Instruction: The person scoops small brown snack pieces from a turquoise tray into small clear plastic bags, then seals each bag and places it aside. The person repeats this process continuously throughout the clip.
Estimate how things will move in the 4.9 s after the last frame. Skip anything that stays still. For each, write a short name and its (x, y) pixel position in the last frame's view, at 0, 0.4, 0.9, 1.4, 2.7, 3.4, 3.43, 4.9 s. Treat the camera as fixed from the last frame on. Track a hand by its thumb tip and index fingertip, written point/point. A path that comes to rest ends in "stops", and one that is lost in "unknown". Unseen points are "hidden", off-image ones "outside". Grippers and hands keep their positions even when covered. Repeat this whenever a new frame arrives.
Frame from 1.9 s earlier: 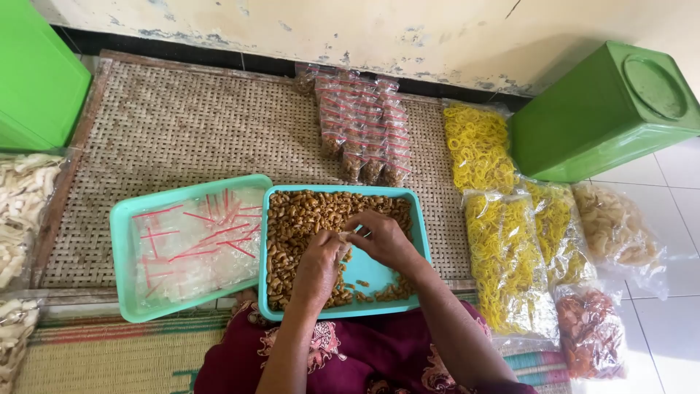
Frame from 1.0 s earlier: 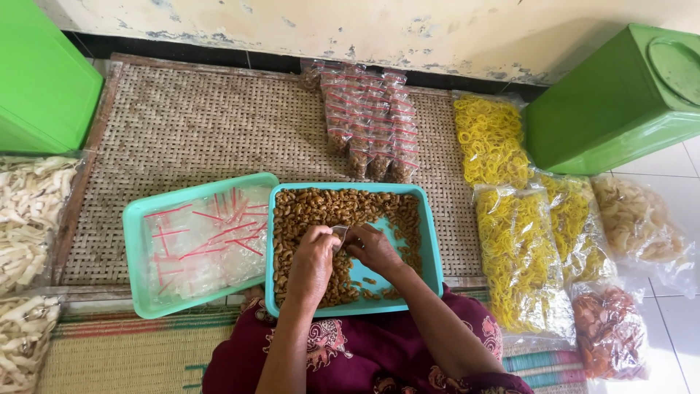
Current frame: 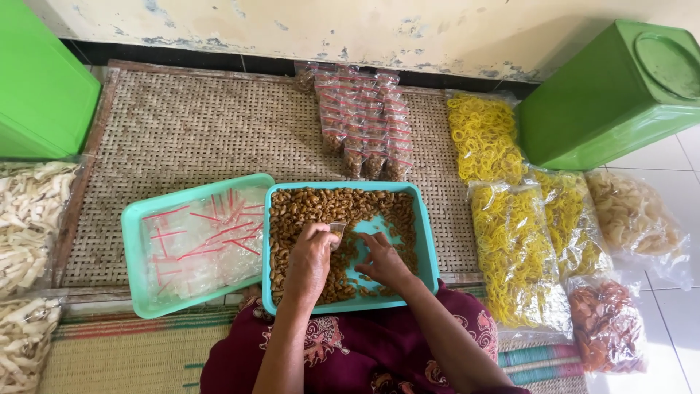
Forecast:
left hand: (327, 243)/(334, 244) (321, 243)/(329, 243) (330, 253)/(338, 255) (333, 255)/(340, 259) (325, 252)/(333, 254) stops
right hand: (353, 270)/(360, 235) (333, 264)/(335, 242) (359, 242)/(359, 235) (344, 245)/(341, 232) (356, 250)/(354, 242) (363, 262)/(371, 229) (362, 261)/(369, 228) (348, 234)/(345, 214)

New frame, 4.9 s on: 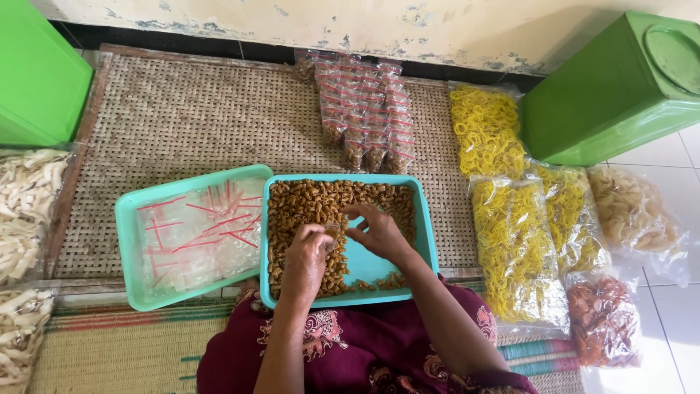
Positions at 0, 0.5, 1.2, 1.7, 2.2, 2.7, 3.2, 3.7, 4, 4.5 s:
small clear zip bag with red seal: (331, 234) (325, 236) (344, 244) (360, 270) (358, 271) (366, 274) (364, 277) (356, 212) (344, 147) (331, 140)
left hand: (321, 243)/(329, 245) (317, 244)/(324, 244) (344, 250)/(347, 253) (362, 256)/(354, 254) (357, 254)/(353, 246) (372, 260)/(371, 259) (357, 246)/(367, 257) (331, 228)/(334, 218) (329, 232)/(337, 224) (332, 230)/(347, 225)
right hand: (348, 229)/(345, 209) (336, 243)/(334, 236) (350, 251)/(351, 243) (365, 255)/(365, 250) (368, 257)/(368, 252) (363, 258)/(364, 256) (377, 248)/(376, 255) (365, 210)/(367, 208) (353, 138)/(358, 141) (338, 131)/(340, 134)

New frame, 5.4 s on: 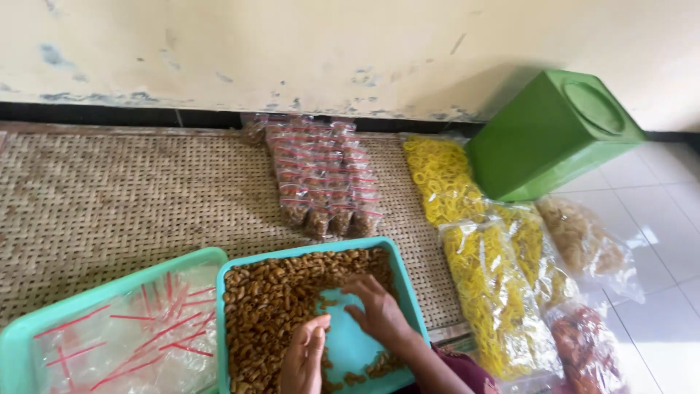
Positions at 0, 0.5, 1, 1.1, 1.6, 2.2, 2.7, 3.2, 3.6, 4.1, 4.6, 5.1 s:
small clear zip bag with red seal: hidden hidden hidden hidden (175, 323) (291, 348) (344, 352) (342, 364) (342, 367) (348, 348) (343, 356) (342, 341)
left hand: (318, 322)/(329, 316) (320, 331)/(314, 312) (209, 331)/(188, 324) (207, 329)/(189, 322) (175, 328)/(173, 328) (270, 328)/(264, 319) (347, 354)/(325, 330) (345, 353)/(333, 354) (345, 360)/(334, 357) (333, 353)/(332, 348) (344, 360)/(341, 347) (337, 355)/(338, 359)
right hand: (346, 305)/(343, 292) (352, 342)/(343, 314) (351, 346)/(342, 316) (352, 346)/(342, 317) (351, 344)/(341, 316) (349, 341)/(343, 313) (356, 338)/(350, 339) (355, 361)/(348, 345) (354, 366)/(351, 357) (368, 340)/(371, 341) (357, 357)/(353, 358) (353, 334)/(346, 308)

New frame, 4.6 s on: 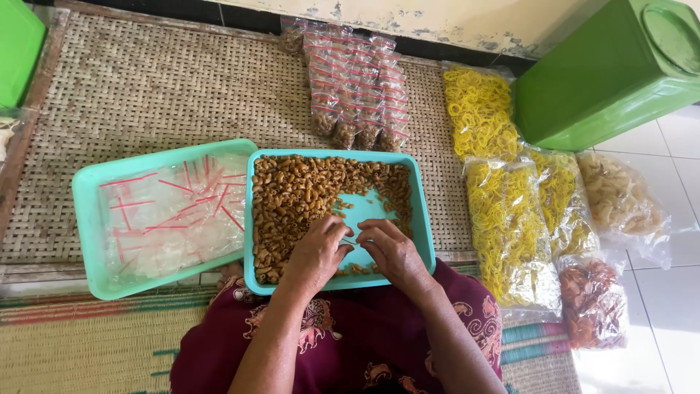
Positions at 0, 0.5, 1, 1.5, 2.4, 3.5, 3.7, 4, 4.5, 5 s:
small clear zip bag with red seal: (350, 241) (351, 231) (318, 205) (337, 218) (342, 219) (341, 219) (341, 221) (335, 212) (298, 188) (332, 207)
left hand: (351, 247)/(349, 236) (345, 242)/(345, 246) (300, 219)/(311, 215) (323, 231)/(330, 230) (330, 231)/(338, 232) (328, 229)/(336, 228) (332, 233)/(339, 231) (327, 226)/(334, 224) (283, 201)/(293, 196) (316, 215)/(325, 212)
right hand: (362, 240)/(358, 241) (361, 226)/(359, 204) (317, 243)/(324, 211) (348, 254)/(342, 248) (367, 233)/(363, 214) (360, 236)/(357, 230) (350, 221)/(345, 215) (341, 208)/(335, 196) (274, 233)/(272, 202) (335, 233)/(342, 210)

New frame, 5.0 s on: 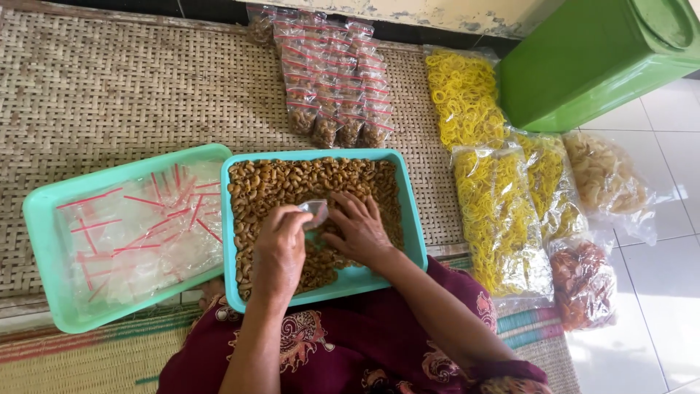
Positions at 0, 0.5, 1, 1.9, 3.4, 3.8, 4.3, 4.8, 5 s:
small clear zip bag with red seal: (313, 213) (338, 220) (346, 213) (334, 196) (334, 201) stops
left hand: (296, 223)/(306, 219) (323, 227)/(332, 228) (333, 225)/(341, 227) (322, 208)/(329, 199) (324, 212)/(330, 210) (324, 216)/(329, 216) (322, 216)/(328, 214) (321, 217)/(327, 215) (328, 218)/(333, 217)
right hand: (319, 238)/(325, 212) (367, 238)/(360, 227) (361, 203)/(360, 199) (354, 218)/(350, 205) (342, 224)/(342, 206) (359, 201)/(355, 200) (347, 225)/(357, 188) (350, 216)/(344, 211) (351, 200)/(349, 192)

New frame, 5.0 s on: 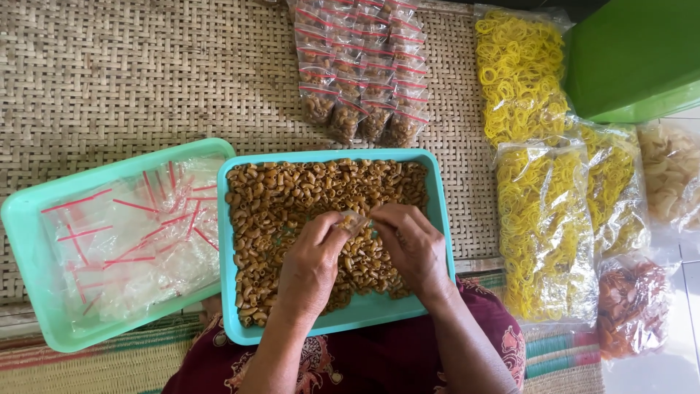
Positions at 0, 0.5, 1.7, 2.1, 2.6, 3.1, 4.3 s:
small clear zip bag with red seal: (351, 224) (352, 223) (350, 221) (348, 218) (346, 222) (346, 226) (341, 244)
left hand: (343, 239)/(349, 240) (337, 238)/(344, 235) (337, 240)/(345, 235) (335, 235)/(344, 230) (339, 238)/(349, 234) (329, 239)/(340, 238) (332, 255)/(338, 258)
right hand: (372, 223)/(370, 213) (390, 221)/(403, 183) (381, 222)/(384, 195) (361, 248)/(357, 225) (363, 226)/(359, 221) (391, 292)/(404, 242) (347, 248)/(343, 237)

